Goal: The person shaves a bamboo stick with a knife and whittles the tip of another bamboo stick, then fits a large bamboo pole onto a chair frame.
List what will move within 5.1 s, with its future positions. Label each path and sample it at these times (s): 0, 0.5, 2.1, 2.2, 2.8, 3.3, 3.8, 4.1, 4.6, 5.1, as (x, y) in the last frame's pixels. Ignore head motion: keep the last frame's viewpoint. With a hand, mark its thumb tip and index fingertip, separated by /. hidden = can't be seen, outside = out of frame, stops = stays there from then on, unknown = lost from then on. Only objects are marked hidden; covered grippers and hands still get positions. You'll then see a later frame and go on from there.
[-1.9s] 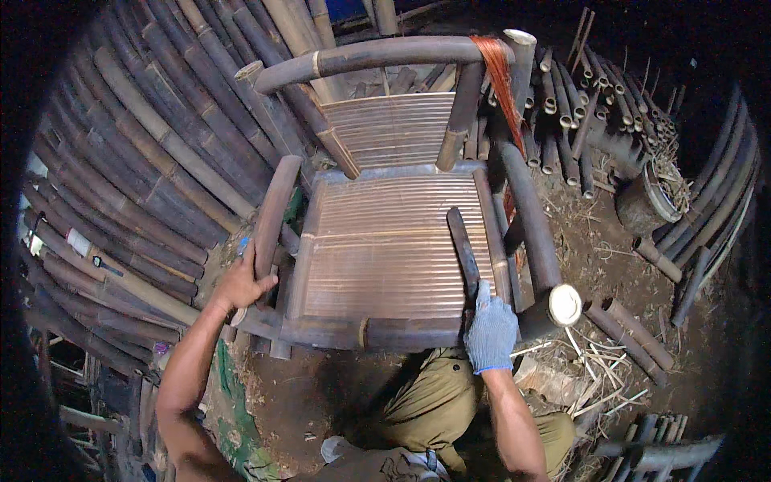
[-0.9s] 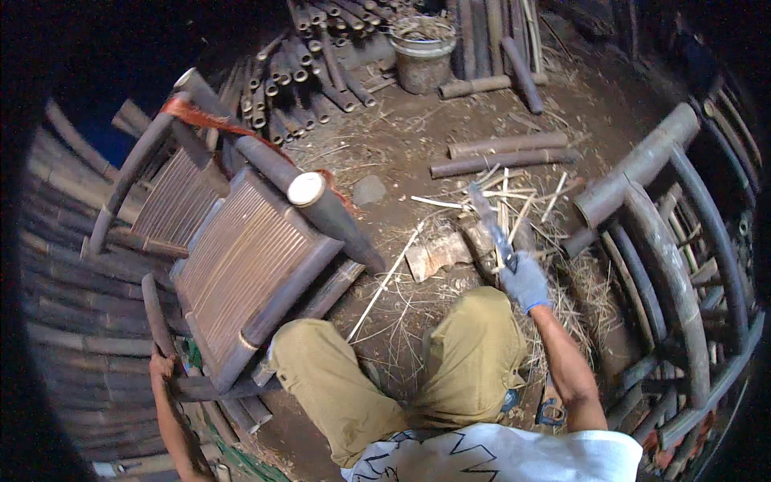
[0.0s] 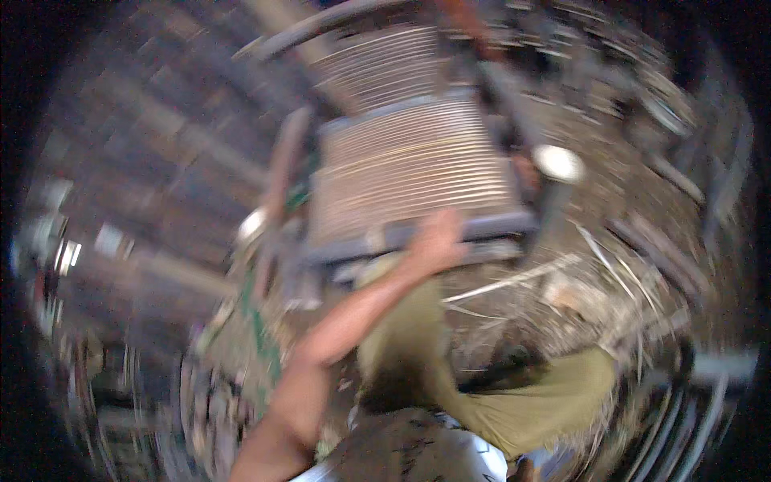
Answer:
thick brown bamboo piece: (261, 259) (261, 259) (273, 247) (256, 247) (279, 88) (384, 46) (384, 40) (377, 43) (373, 81) (464, 130)
left hand: (461, 245)/(457, 212) (501, 238)/(489, 204) (262, 276)/(254, 278) (228, 266)/(222, 268) (167, 121)/(181, 114) (294, 52)/(302, 56) (295, 50)/(304, 57) (289, 49)/(296, 53) (240, 18)/outside outside
right hand: (556, 407)/(564, 409) (596, 363)/(600, 364) (611, 194)/(616, 187) (597, 187)/(606, 180) (549, 145)/(571, 133) (550, 153)/(562, 148) (549, 153)/(561, 147) (545, 151)/(560, 147) (503, 184)/(523, 141) (476, 301)/(528, 255)

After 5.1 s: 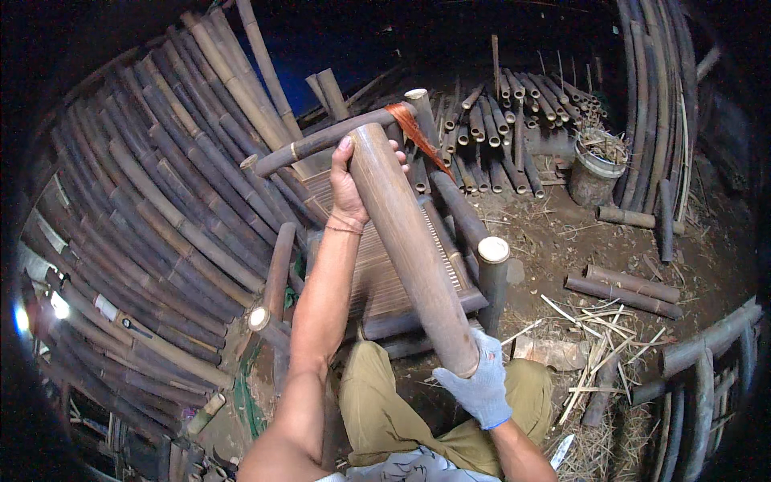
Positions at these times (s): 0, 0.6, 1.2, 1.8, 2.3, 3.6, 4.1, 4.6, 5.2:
long-bladed knife: (561, 453) (561, 453) (561, 453) (561, 453) (561, 453) (565, 444) (555, 461) (558, 458) (576, 440)
thick brown bamboo piece: (413, 247) (428, 260) (429, 264) (425, 259) (423, 266) (475, 303) (472, 266) (543, 297) (556, 322)
left hand: (338, 139)/(384, 133) (389, 154)/(415, 144) (402, 152)/(421, 156) (371, 134)/(421, 135) (385, 139)/(420, 143) (452, 273)/(443, 263) (399, 190)/(400, 196) (552, 273)/(542, 258) (576, 315)/(574, 304)
right hand: (440, 371)/(475, 330) (434, 394)/(474, 345) (432, 393)/(466, 348) (429, 400)/(463, 355) (432, 406)/(452, 364) (557, 441)/(575, 439) (534, 480)/(550, 477) (530, 476)/(532, 478) (532, 476)/(546, 474)

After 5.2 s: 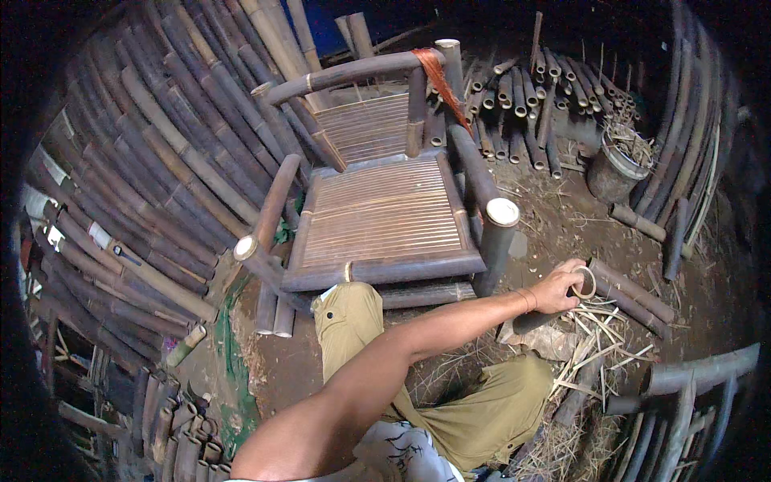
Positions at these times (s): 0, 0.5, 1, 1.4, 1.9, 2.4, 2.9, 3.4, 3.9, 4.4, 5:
long-bladed knife: (546, 434) (572, 415) (578, 321) (589, 328) (596, 373) (588, 320) (577, 309) (573, 315) (570, 324) stops
thick brown bamboo piece: (552, 305) (559, 308) (555, 318) (554, 310) (567, 304) (567, 312) (564, 317) (561, 324) (560, 330) stops
left hand: (574, 303)/(574, 291) (562, 307)/(565, 294) (548, 327)/(557, 311) (549, 316)/(555, 304) (566, 300)/(568, 288) (558, 322)/(566, 311) (553, 334)/(561, 326) (550, 340)/(565, 306) (550, 346)/(570, 307) stops
right hand: (494, 461)/(507, 462) (528, 453)/(550, 443) (548, 371)/(559, 367) (554, 375)/(564, 372) (560, 413)/(564, 411) (558, 370)/(569, 365) (551, 354)/(558, 353) (548, 360)/(551, 363) (545, 367)/(548, 373) (542, 369)/(545, 377) (543, 369)/(545, 379)

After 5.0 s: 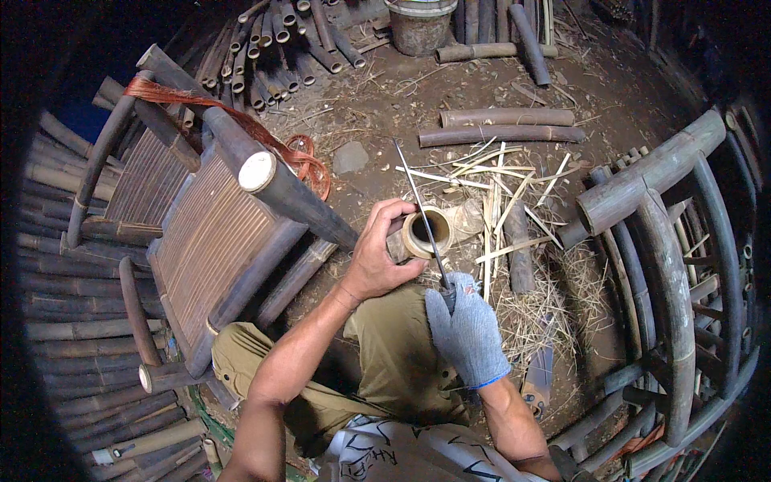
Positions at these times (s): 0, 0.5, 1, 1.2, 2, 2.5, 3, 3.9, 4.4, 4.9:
long-bladed knife: (424, 221) (423, 221) (423, 207) (422, 200) (433, 196) (451, 168) (447, 225) (434, 250) (451, 308) (463, 320)
thick brown bamboo piece: (422, 236) (421, 235) hidden hidden hidden (454, 211) (417, 220) (426, 193) (425, 179) (430, 179)
left hand: (424, 260)/(412, 207) (422, 259)/(410, 208) (508, 207)/(507, 145) (516, 214)/(510, 169) (506, 216)/(484, 187) (510, 205)/(485, 187) (477, 193)/(476, 158) (414, 198)/(413, 189) (423, 177)/(416, 171) (435, 171)/(424, 164)
right hand: (430, 292)/(447, 295) (430, 293)/(447, 297) (424, 284)/(440, 282) (433, 273)/(448, 271) (448, 265)/(465, 263) (489, 233)/(502, 235) (451, 260)/(460, 269) (436, 276)/(447, 279) (454, 340)/(466, 345) (462, 359)/(473, 356)

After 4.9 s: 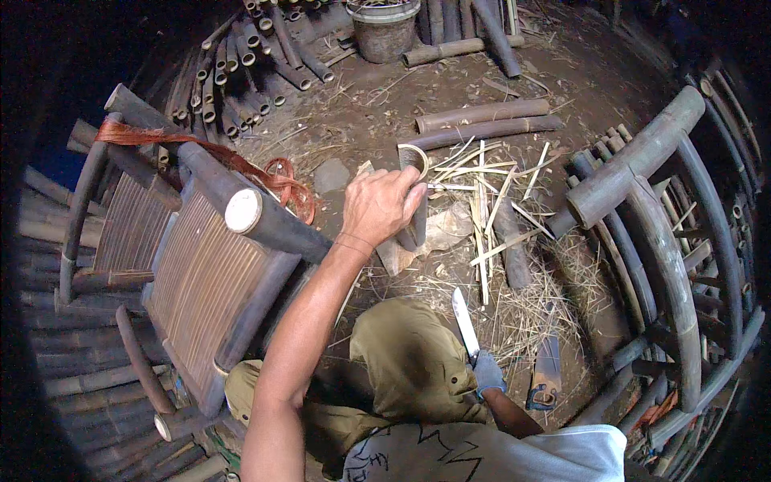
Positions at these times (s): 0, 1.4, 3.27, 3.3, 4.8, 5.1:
long-bladed knife: (465, 325) (454, 332) (465, 327) (465, 326) (436, 210) (492, 252)
thick brown bamboo piece: (417, 199) (424, 206) (413, 195) (412, 195) (429, 235) (412, 209)
left hand: (421, 189)/(409, 183) (428, 229)/(415, 220) (407, 170)/(392, 161) (407, 171)/(392, 162) (422, 244)/(421, 226) (417, 220)/(419, 204)
right hand: (470, 364)/(480, 358) (415, 232)/(415, 191) (472, 367)/(482, 363) (472, 367)/(482, 363) (458, 292)/(469, 264) (489, 306)/(502, 291)

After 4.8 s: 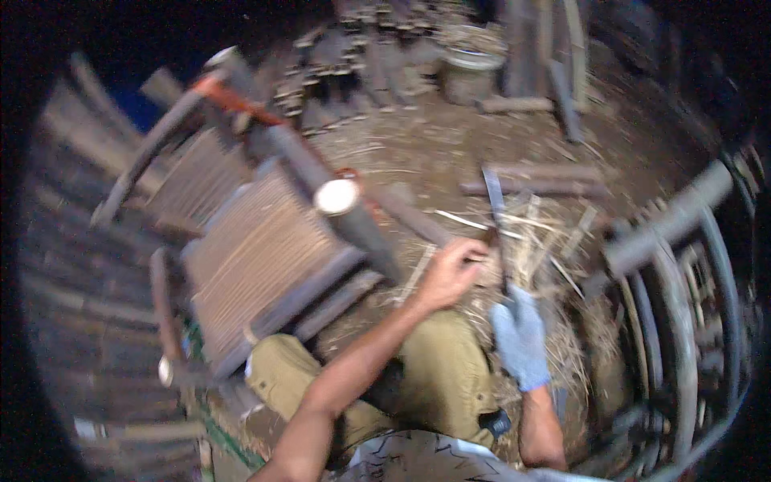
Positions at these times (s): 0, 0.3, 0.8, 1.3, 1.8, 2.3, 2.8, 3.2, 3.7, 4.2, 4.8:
long-bladed knife: (500, 235) (530, 288) hidden hidden hidden (512, 367) (500, 347) (493, 336) (485, 321) (485, 330) (485, 339)
thick brown bamboo piece: (484, 259) (482, 232) (489, 231) (484, 222) (454, 232) (451, 234) (452, 232) (478, 283) (569, 292) stops
split bamboo half: (412, 217) (412, 217) (412, 217) (412, 217) (412, 217) (412, 217) (412, 217) (412, 217) (412, 217) (401, 200) (423, 317)
left hand: (477, 266)/(480, 250) (477, 245)/(481, 232) (484, 247)/(483, 233) (479, 239)/(481, 226) (450, 210)/(443, 202) (433, 213)/(435, 196) (439, 205)/(430, 197) (456, 238)/(455, 239) (417, 338)/(415, 339) (417, 331)/(410, 328) (396, 272)/(381, 268)
right hand: (500, 310)/(512, 290) (516, 338)/(529, 328) (505, 383)/(513, 383) (508, 375)/(509, 376) (491, 398)/(501, 396) (498, 386)/(509, 383) (494, 381)/(512, 372) (491, 334)/(520, 303) (500, 263)/(520, 241) (441, 252)/(450, 240) (475, 370)/(492, 359)

